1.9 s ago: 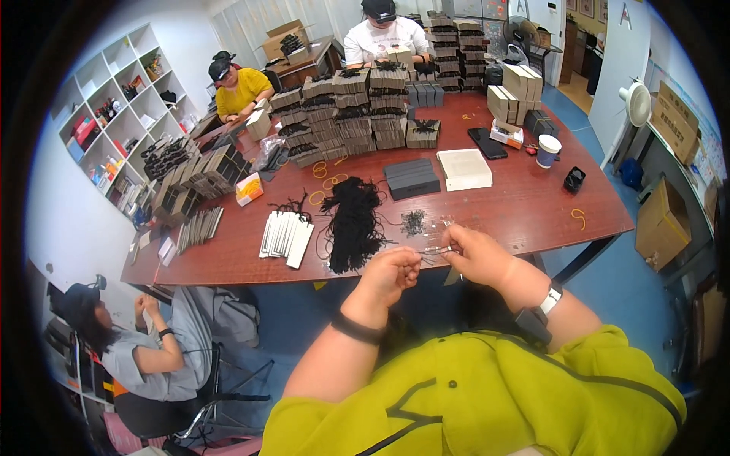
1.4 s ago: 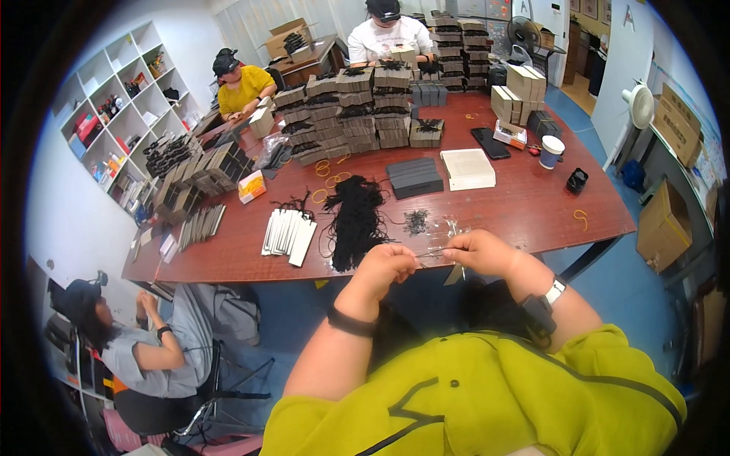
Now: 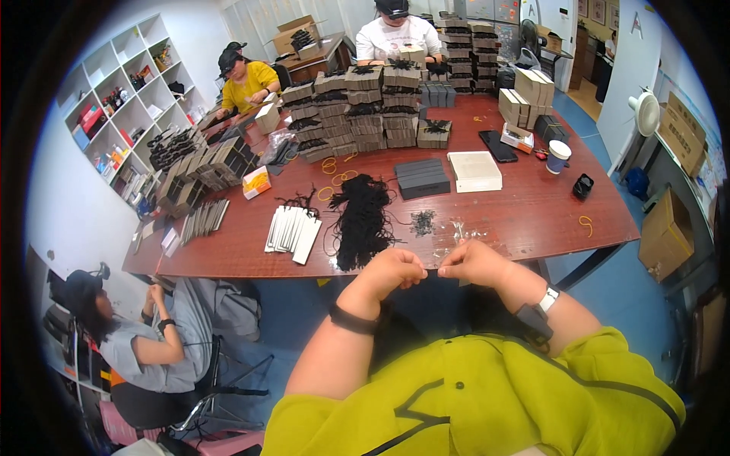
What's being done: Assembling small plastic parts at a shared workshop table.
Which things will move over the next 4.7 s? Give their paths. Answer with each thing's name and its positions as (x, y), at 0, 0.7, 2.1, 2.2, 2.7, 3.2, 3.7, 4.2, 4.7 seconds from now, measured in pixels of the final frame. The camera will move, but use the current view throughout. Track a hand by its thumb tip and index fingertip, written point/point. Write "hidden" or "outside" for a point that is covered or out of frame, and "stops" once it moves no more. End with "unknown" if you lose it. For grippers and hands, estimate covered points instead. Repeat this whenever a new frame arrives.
black string: (432, 269) (425, 267) (422, 269) (425, 264) (431, 245) (432, 250) (435, 258) (439, 264) (443, 264)
left hand: (424, 273)/(422, 273) (417, 269)/(416, 270) (419, 273)/(417, 275) (419, 269)/(419, 271) (430, 247)/(432, 247) (435, 258)/(435, 242) (431, 259)/(430, 256) (431, 265)/(434, 257) (433, 263)/(438, 255)
right hand: (441, 269)/(443, 269) (432, 266)/(434, 271) (428, 271)/(428, 267) (429, 267)/(429, 264) (437, 248)/(431, 252) (440, 249)/(432, 254) (441, 262)/(440, 258) (445, 276)/(441, 272) (446, 264)/(444, 266)

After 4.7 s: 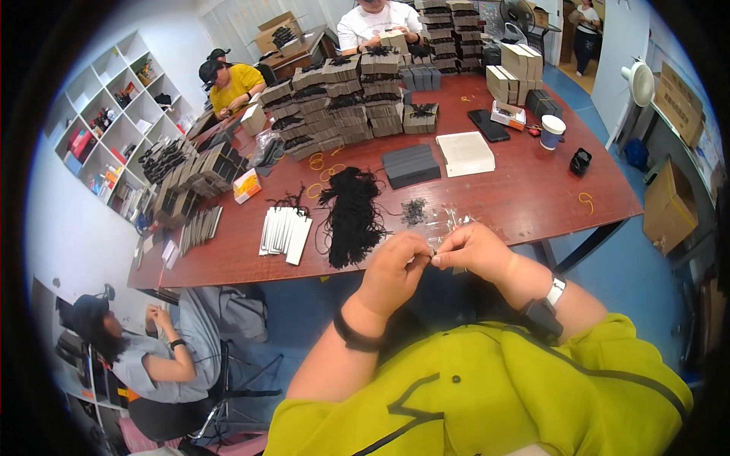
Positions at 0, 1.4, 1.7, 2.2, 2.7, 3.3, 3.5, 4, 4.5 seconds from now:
white paper hang tag: (459, 270) (459, 270) (459, 270) (459, 270) (459, 270) (459, 270) (459, 270) (451, 314) (448, 307)
black string: (433, 255) (427, 255) (427, 254) (432, 252) (453, 254) (445, 255) (445, 255) (454, 294) (452, 291)
left hand: (423, 256)/(427, 248) (422, 260)/(419, 255) (415, 256)/(414, 252) (423, 247)/(424, 247) (430, 258)/(431, 261) (417, 264)/(417, 264) (413, 274)/(413, 274) (446, 302)/(448, 297) (443, 297)/(445, 291)
right hand: (437, 256)/(436, 257) (432, 258)/(428, 258) (434, 256)/(429, 256) (442, 260)/(441, 266) (478, 268)/(473, 273) (466, 262)/(468, 268) (470, 257)/(473, 255) (459, 298)/(458, 298) (465, 272)/(464, 275)

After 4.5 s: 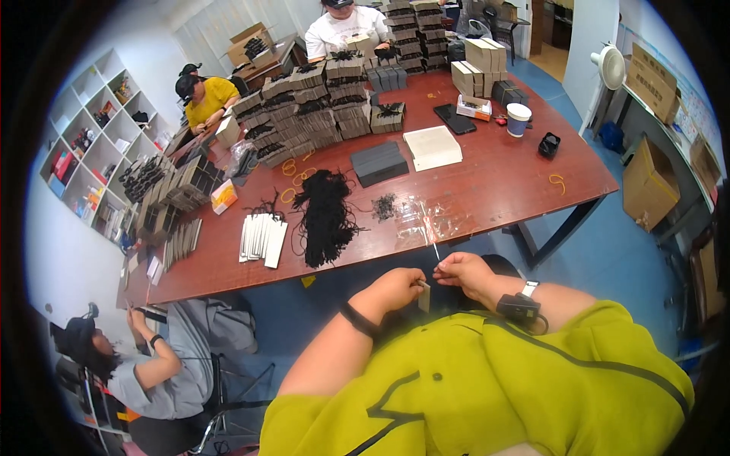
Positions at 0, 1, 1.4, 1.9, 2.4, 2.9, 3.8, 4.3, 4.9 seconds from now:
white paper hang tag: (424, 298) (430, 284) (429, 267) (437, 270) (387, 218) (275, 236) (268, 239) stops
black string: (429, 283) (434, 269) (440, 248) (464, 227) (437, 209) (270, 210) hidden hidden hidden
left hand: (420, 290)/(422, 284) (428, 271)/(422, 248) (444, 279)/(436, 262) (447, 285)/(440, 271) (379, 242)/(374, 237) (275, 241)/(266, 238) (366, 197)/(363, 188) (365, 195)/(363, 191) (384, 190)/(385, 192)
right hand: (440, 264)/(439, 266) (434, 276)/(428, 278) (448, 246)/(445, 244) (473, 214)/(471, 212) (478, 201)/(473, 200) (466, 205)/(465, 199) (440, 185)/(437, 176) (442, 187)/(438, 173) (433, 193)/(426, 173)

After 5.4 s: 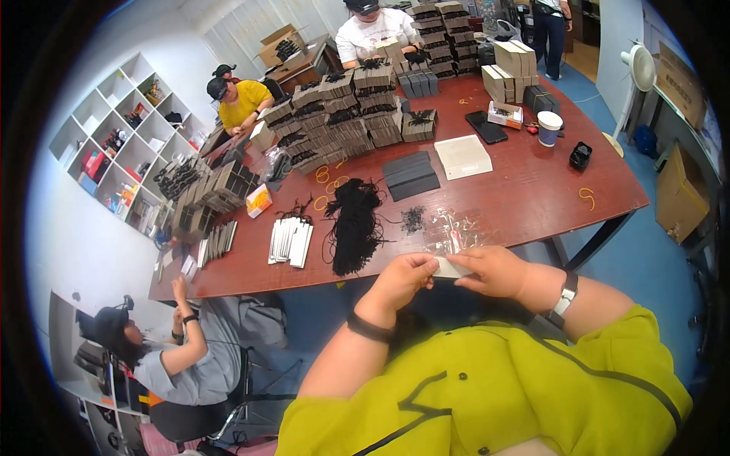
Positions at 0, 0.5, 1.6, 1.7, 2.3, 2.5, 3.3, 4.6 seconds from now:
white paper hang tag: (449, 268) (461, 289) (462, 286) (462, 286) (468, 272) (463, 264) (466, 269) (457, 265)
dark gray hang tag: (440, 277) (459, 297) (462, 297) (462, 297) (476, 279) (470, 269) (475, 272) hidden
black string: hidden hidden hidden hidden hidden hidden (381, 225) (372, 204)
left hand: (436, 264)/(443, 261) (453, 282)/(459, 275) (454, 299)/(459, 270) (454, 299)/(459, 271) (426, 267)/(426, 253) (430, 272)/(428, 260) (382, 225)/(383, 226) (368, 205)/(366, 207)
right hand: (463, 284)/(451, 259) (467, 302)/(461, 278) (466, 302)/(465, 277) (466, 301)/(465, 276) (474, 282)/(472, 266) (470, 276)/(470, 260) (475, 262)/(484, 242) (432, 215)/(435, 214)

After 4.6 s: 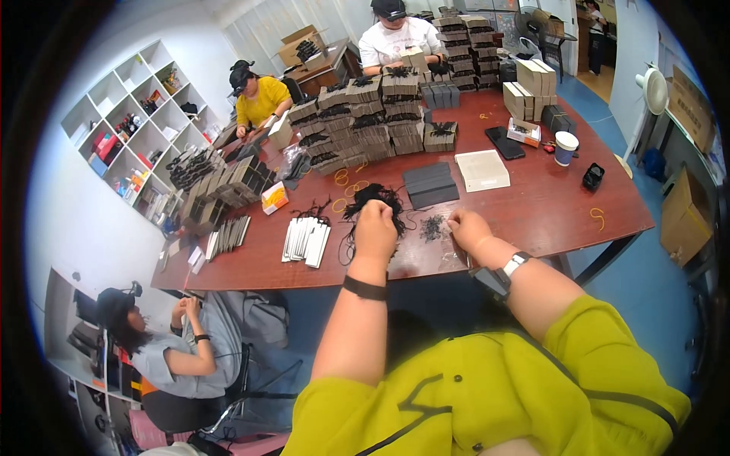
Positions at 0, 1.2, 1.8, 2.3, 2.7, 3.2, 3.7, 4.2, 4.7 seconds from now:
black string: (394, 210) (437, 243) (436, 244) (437, 243) (435, 241) (438, 244) (434, 229) (445, 236) (444, 242)
left hand: (389, 210)/(387, 212) (435, 249)/(433, 254) (435, 249)/(433, 254) (435, 248)/(433, 252) (433, 245)/(432, 244) (432, 248)/(434, 244) (387, 240)/(388, 238) (387, 242)/(392, 240) (427, 252)/(429, 248)
right hand: (449, 225)/(451, 225) (443, 240)/(449, 238) (444, 241)/(449, 241) (442, 246)/(447, 243) (441, 245)/(436, 246) (438, 244)/(436, 247) (489, 204)/(486, 207) (498, 211)/(498, 213) (457, 237)/(456, 238)

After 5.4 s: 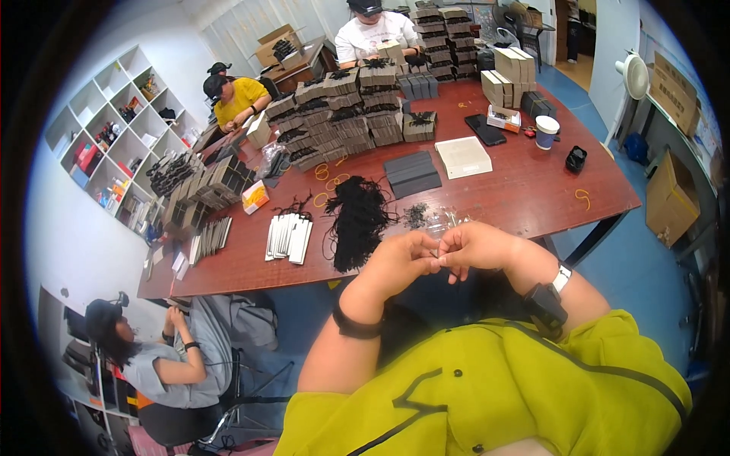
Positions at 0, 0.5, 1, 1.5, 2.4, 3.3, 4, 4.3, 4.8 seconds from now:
black string: (437, 255) (429, 246) (428, 244) (436, 244) (430, 232) (435, 234) (435, 238) (439, 243) (456, 254)
left hand: (436, 262)/(438, 251) (422, 243)/(418, 250) (419, 240)/(415, 239) (425, 258)/(421, 258) (429, 236)/(429, 234) (433, 239)/(434, 238) (430, 241)/(426, 237) (424, 235)/(427, 240) (435, 257)/(435, 260)
right hand: (440, 262)/(442, 263) (435, 243)/(434, 251) (434, 242)/(433, 247) (432, 249)/(436, 242) (438, 234)/(437, 235) (441, 240)/(443, 239) (440, 238)/(438, 242) (452, 245)/(450, 250) (475, 268)/(474, 255)

